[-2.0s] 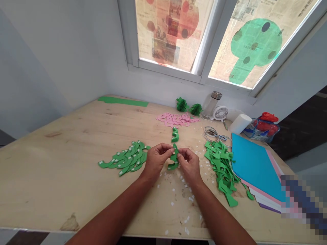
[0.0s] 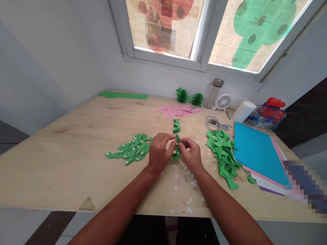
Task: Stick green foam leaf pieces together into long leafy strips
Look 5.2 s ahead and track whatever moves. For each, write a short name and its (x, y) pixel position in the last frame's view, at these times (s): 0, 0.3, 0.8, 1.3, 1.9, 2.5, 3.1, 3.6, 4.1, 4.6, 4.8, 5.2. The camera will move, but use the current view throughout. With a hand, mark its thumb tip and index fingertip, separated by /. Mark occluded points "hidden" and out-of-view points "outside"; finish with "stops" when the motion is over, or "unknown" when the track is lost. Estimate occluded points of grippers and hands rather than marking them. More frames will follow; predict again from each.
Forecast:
left hand: (175, 141)/(176, 139) (176, 141)/(177, 140) (175, 141)/(176, 141) (175, 141)/(177, 142) (174, 140)/(176, 141) (172, 141)/(174, 142) (171, 142)/(173, 143) (175, 144)/(173, 147) (180, 143)/(180, 137) (178, 140)/(176, 140) stops

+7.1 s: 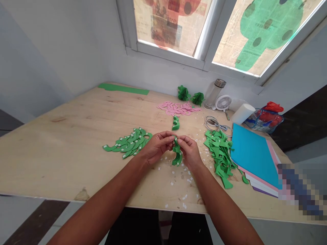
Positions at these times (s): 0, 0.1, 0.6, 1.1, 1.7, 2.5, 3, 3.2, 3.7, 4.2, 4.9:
layered curved green foam leaf pieces: (177, 150) (177, 149) (177, 151) (176, 151) (177, 151) (176, 150) (174, 151) (174, 151) (174, 149) (173, 148) (175, 139)
left hand: (175, 139)/(176, 138) (175, 138)/(175, 137) (176, 139)/(175, 138) (176, 139)/(175, 138) (175, 139)/(176, 137) (176, 139)/(176, 137) (177, 140)/(177, 138) (176, 138)/(177, 138) (175, 136)/(175, 136) (173, 135)/(169, 139) (176, 139)/(175, 137)

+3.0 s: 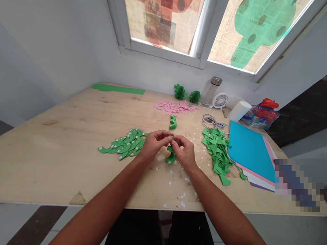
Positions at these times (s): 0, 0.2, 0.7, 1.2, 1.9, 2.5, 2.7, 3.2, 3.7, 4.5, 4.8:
layered curved green foam leaf pieces: (171, 150) (171, 150) (171, 148) (169, 148) (172, 138) (172, 137) (172, 136) (173, 137) (173, 139) (175, 141) (175, 142)
left hand: (174, 139)/(174, 137) (173, 138)/(174, 137) (171, 135)/(172, 135) (169, 135)/(166, 138) (173, 138)/(171, 136) (173, 139)/(171, 134) (173, 139)/(170, 134) (173, 140)/(174, 137) (174, 140)/(174, 139) stops

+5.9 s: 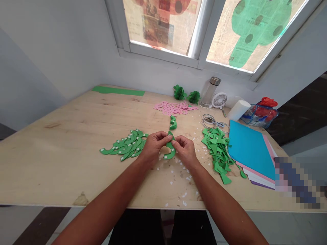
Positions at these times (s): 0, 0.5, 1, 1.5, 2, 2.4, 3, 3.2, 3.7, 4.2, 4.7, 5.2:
layered curved green foam leaf pieces: (171, 146) (170, 147) (169, 148) (170, 147) (169, 148) (169, 148) (168, 148) (168, 149) (176, 143) (170, 136) stops
left hand: (174, 139)/(170, 140) (173, 137)/(170, 136) (171, 135)/(169, 138) (171, 138)/(171, 137) (170, 134)/(167, 139) (168, 133)/(169, 138) (168, 136)/(166, 139) (168, 136)/(165, 140) (176, 143)/(174, 140) (169, 136)/(167, 134) (173, 138)/(169, 131) (172, 138)/(168, 133)
right hand: (172, 142)/(172, 144) (171, 142)/(171, 145) (170, 143)/(170, 146) (171, 142)/(171, 145) (169, 144)/(170, 147) (170, 143)/(171, 146) (169, 145)/(170, 148) (168, 145)/(169, 148) (177, 138)/(176, 140) (171, 142)/(171, 141) stops

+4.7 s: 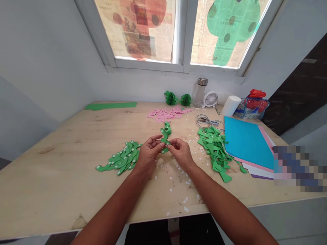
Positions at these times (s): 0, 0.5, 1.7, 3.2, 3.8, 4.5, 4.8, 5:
layered curved green foam leaf pieces: (165, 140) (164, 141) (168, 143) (170, 142) stops
left hand: (166, 144)/(163, 137) (165, 144)/(161, 140) (172, 150)/(172, 138) (167, 146)/(170, 138) (168, 148)/(170, 138) (170, 150)/(171, 139) stops
right hand: (167, 146)/(168, 146) (165, 148)/(165, 147) (170, 142)/(169, 140) stops

